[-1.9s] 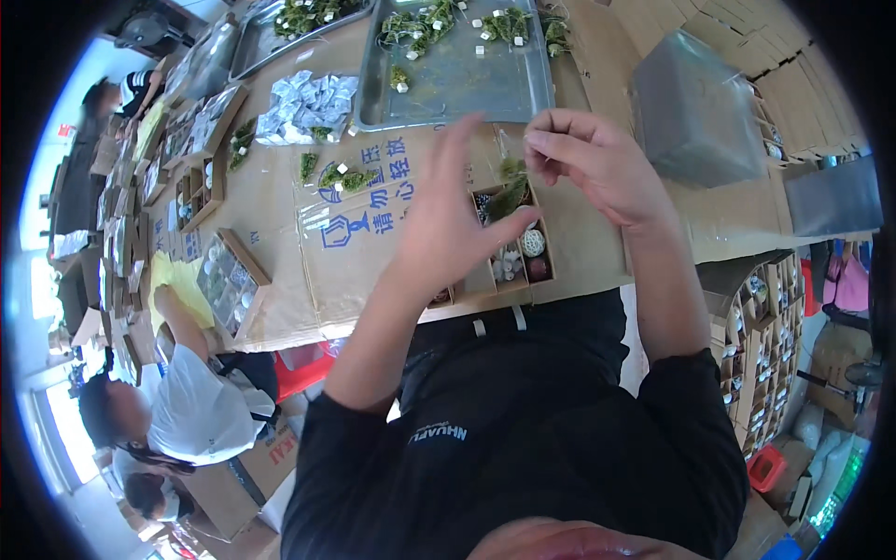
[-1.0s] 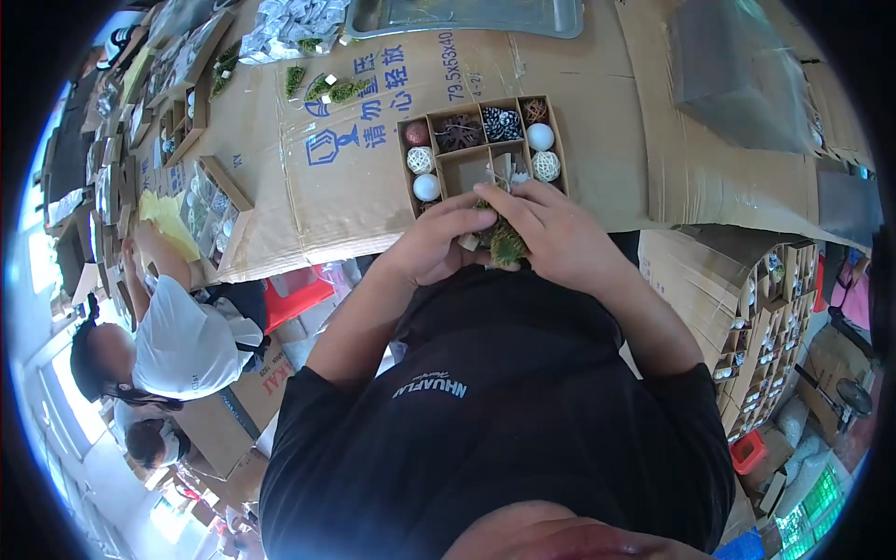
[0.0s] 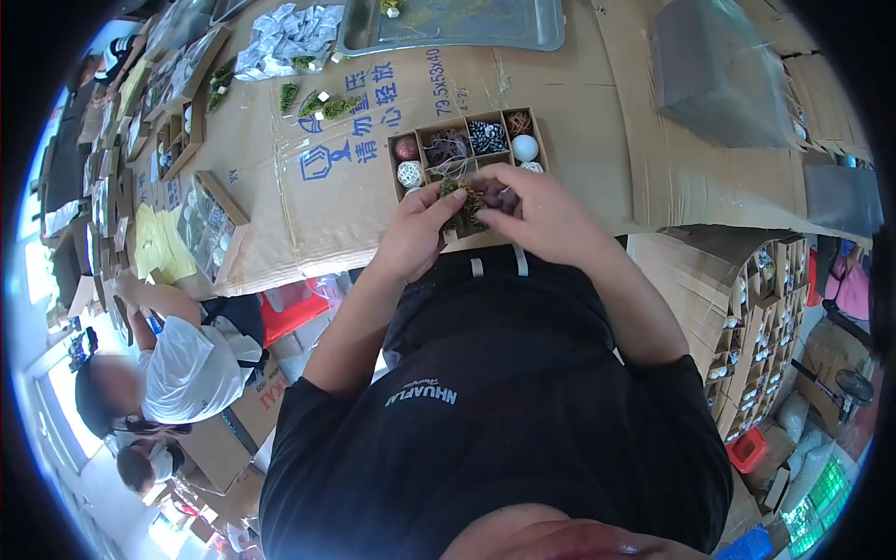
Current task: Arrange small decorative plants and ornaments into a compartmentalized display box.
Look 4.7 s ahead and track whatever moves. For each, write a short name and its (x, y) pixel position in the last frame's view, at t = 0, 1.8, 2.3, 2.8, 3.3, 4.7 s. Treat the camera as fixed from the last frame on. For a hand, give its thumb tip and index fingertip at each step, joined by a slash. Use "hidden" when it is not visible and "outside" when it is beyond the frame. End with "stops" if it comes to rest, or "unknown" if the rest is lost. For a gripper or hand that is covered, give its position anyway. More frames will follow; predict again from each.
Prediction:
bunch of miniature green trees: (463, 207) (505, 69) (527, 126) (533, 198) (518, 106) (450, 149)
miniature green tree with wooden base: hidden (490, 124) (453, 175) (426, 204) hidden (344, 130)
left hand: (458, 191)/(475, 181) (477, 131)/(455, 88) (475, 141)/(489, 145) (440, 164)/(465, 170) (356, 104)/(342, 85) (472, 124)/(484, 154)
right hand: (488, 212)/(481, 179) (556, 6)/(543, 14) (556, 95)/(528, 75) (507, 199)/(478, 172) (519, 116)/(505, 97) (494, 164)/(507, 139)

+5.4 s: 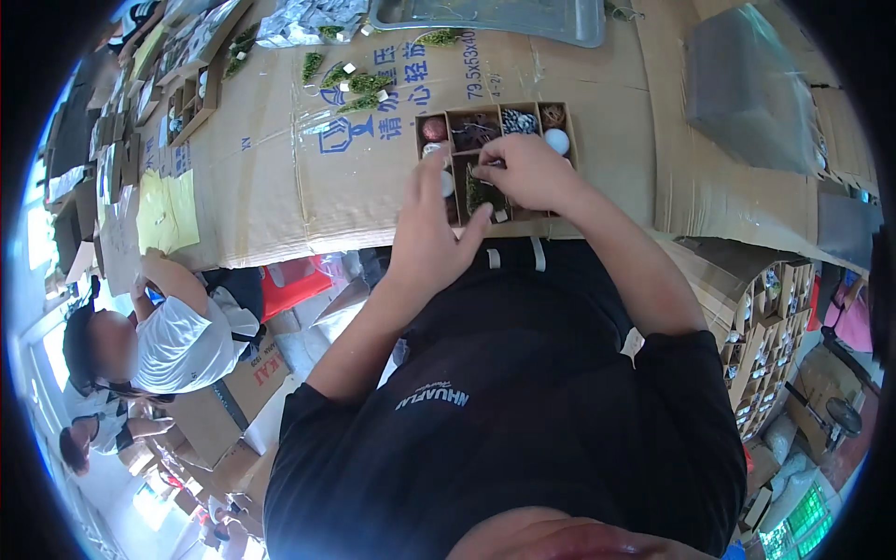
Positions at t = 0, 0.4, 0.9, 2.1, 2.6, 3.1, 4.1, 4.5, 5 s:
bunch of miniature green trees: hidden hidden outside (536, 73) (466, 77) (514, 84) (470, 112) (491, 122) (465, 142)
left hand: (475, 201)/(446, 143) (503, 257)/(498, 194) (441, 237)/(425, 184) (399, 133)/(383, 134) (475, 74)/(477, 60) (508, 90)/(512, 92) (441, 36)/(464, 11) (485, 153)/(513, 111) (482, 123)/(510, 110)
right hand: (477, 171)/(487, 171) (491, 169)/(488, 154) outside (564, 79)/(559, 74) (513, 48)/(500, 56) (548, 36)/(531, 39) (446, 74)/(446, 49) (523, 8)/(508, 3) (465, 71)/(448, 53)

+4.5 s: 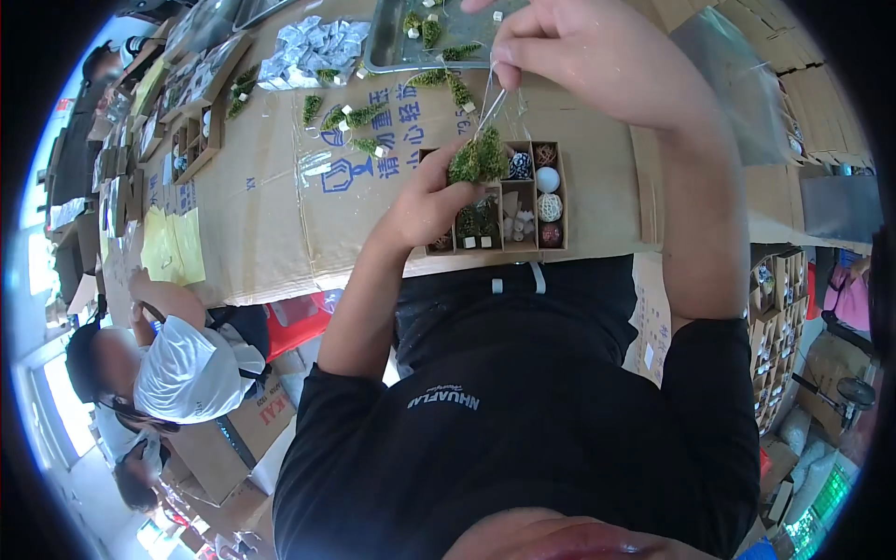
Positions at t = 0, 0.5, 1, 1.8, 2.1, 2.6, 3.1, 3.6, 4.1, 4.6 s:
cardboard compartment box with ornaments: (494, 197) (494, 197) (494, 197) (494, 197) (490, 198) (484, 190) (486, 176) stops
clear plastic lid: hidden hidden hidden hidden hidden hidden hidden hidden (744, 87) (547, 164)
bunch of miniature green trees: (480, 160) (458, 179) (445, 202) hidden hidden hidden hidden hidden (482, 197) (475, 193)
left hand: (477, 188)/(499, 148) (472, 161)/(496, 147) (450, 180)/(459, 175) (461, 277)/(507, 214) (484, 281)/(499, 218) (508, 247)/(502, 211) (509, 242)/(507, 196) (497, 239)/(501, 184) (490, 244)/(485, 183) (488, 192)/(434, 121)
right hand: (499, 56)/(487, 52) (455, 116)/(440, 102) (475, 255)/(465, 222) (488, 234)/(472, 239) (409, 92)/(438, 102) (360, 31)/(373, 26) (505, 188)/(517, 185) (708, 102)/(728, 105) (764, 115)/(765, 122) (644, 85)/(631, 93)

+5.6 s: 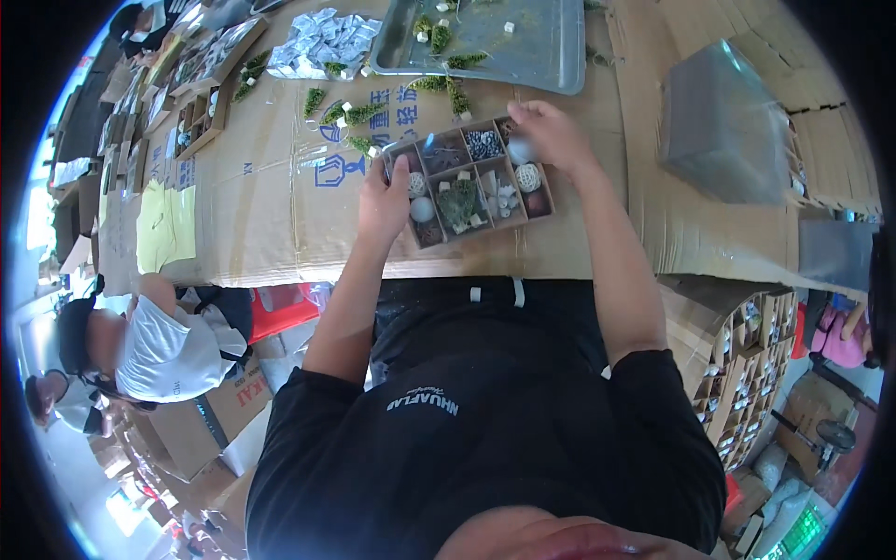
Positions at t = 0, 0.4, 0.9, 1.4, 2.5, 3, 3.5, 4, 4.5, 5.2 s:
cardboard compartment box with ornaments: (469, 182) (472, 183) (467, 183) (431, 207) (231, 195) (231, 195) (231, 195) (231, 195) hidden hidden
cardboard compartment box with ornaments: hidden hidden hidden hidden (785, 145) (807, 172) (597, 139) (463, 189) stops
clear plastic lid: (469, 176) (472, 179) (467, 180) (431, 204) (228, 193) (228, 193) (228, 193) (228, 193) hidden hidden
bunch of miniature green trees: hidden hidden hidden hidden hidden hidden hidden (458, 62) (587, 51) (624, 28)
left hand: (406, 159)/(400, 161) (421, 171)/(388, 163) (449, 176)/(377, 160) (477, 256)/(437, 191) (476, 240)/(483, 206) (483, 234)/(487, 206) (513, 312)/(543, 316) (493, 258)/(504, 241) (392, 212)/(397, 210) (382, 208)/(388, 206)
right hand: (513, 107)/(514, 117) (508, 126)/(526, 131) (515, 115)/(527, 134) (475, 167)/(498, 169) (806, 182)/(808, 182) (803, 222)/(806, 213) (661, 297)/(662, 283) (515, 98)/(529, 96) outside outside

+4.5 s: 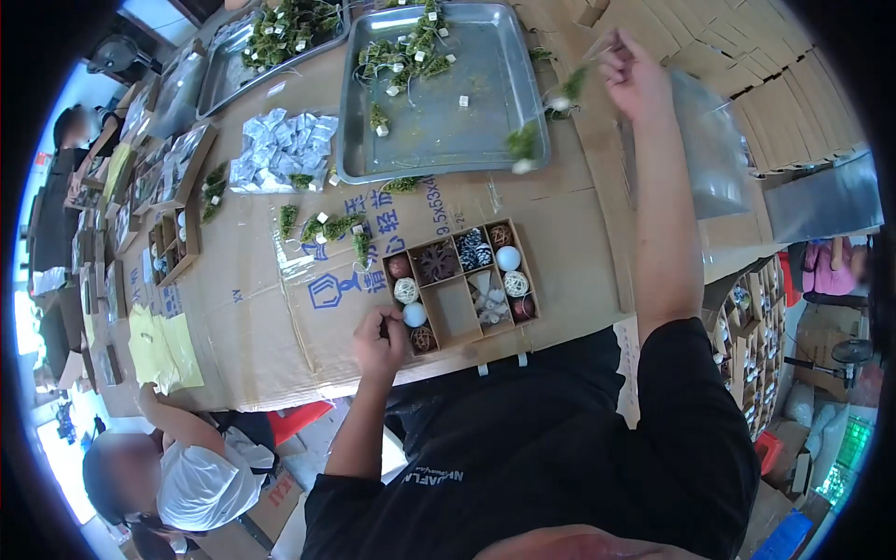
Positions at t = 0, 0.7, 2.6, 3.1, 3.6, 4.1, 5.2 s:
bunch of miniature green trees: (546, 119) (577, 82) (451, 352) (463, 325) (451, 326) (454, 341) (454, 341)
bunch of miniature green trees: hidden hidden (370, 329) (370, 329) (370, 329) (388, 318) (368, 344)
left hand: (393, 318)/(397, 316) (382, 316)/(388, 314) (472, 306)/(457, 275) (477, 300)/(425, 259) (486, 351)/(469, 316) (403, 316)/(381, 300) (381, 339)/(360, 331)
right hand: (605, 35)/(592, 37) (568, 33)/(571, 46) (454, 281)/(458, 278) (461, 316)/(458, 297) (445, 297)/(450, 293) (373, 256)/(373, 256) (384, 280)/(375, 276)

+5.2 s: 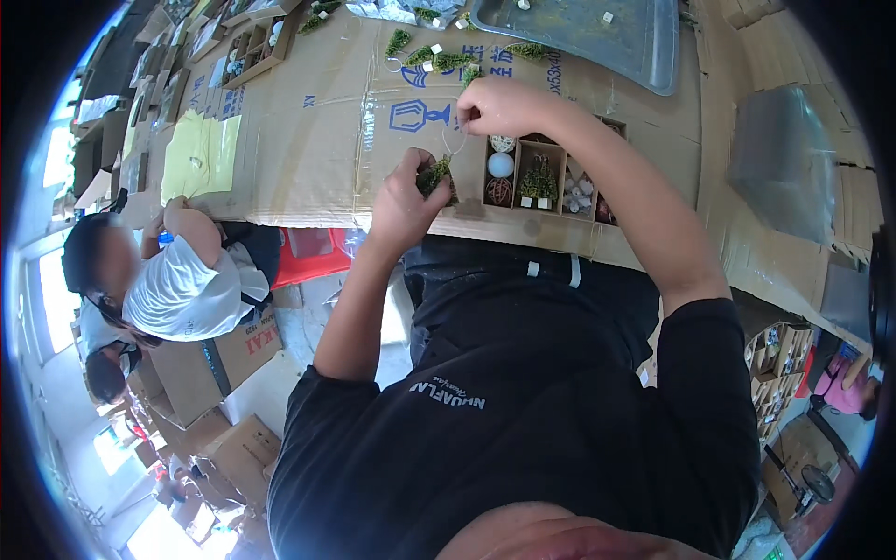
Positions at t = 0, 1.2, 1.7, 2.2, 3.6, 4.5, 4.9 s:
bunch of miniature green trees: (433, 178) (438, 169) (479, 171) (529, 175) hidden hidden (541, 184)
small white sachet: hidden hidden hidden hidden outside (563, 175) hidden
left hand: (446, 180)/(428, 165) (447, 175)/(429, 156) (506, 212)/(465, 101) (521, 142)/(548, 133) (541, 225)/(565, 182) (543, 221)/(558, 175) (524, 219)/(552, 177)
right hand: (472, 129)/(463, 123) (528, 98)/(494, 114) (525, 126)/(488, 112) (562, 194)/(562, 138) outside (562, 181)/(570, 176) (782, 195)/(787, 197)

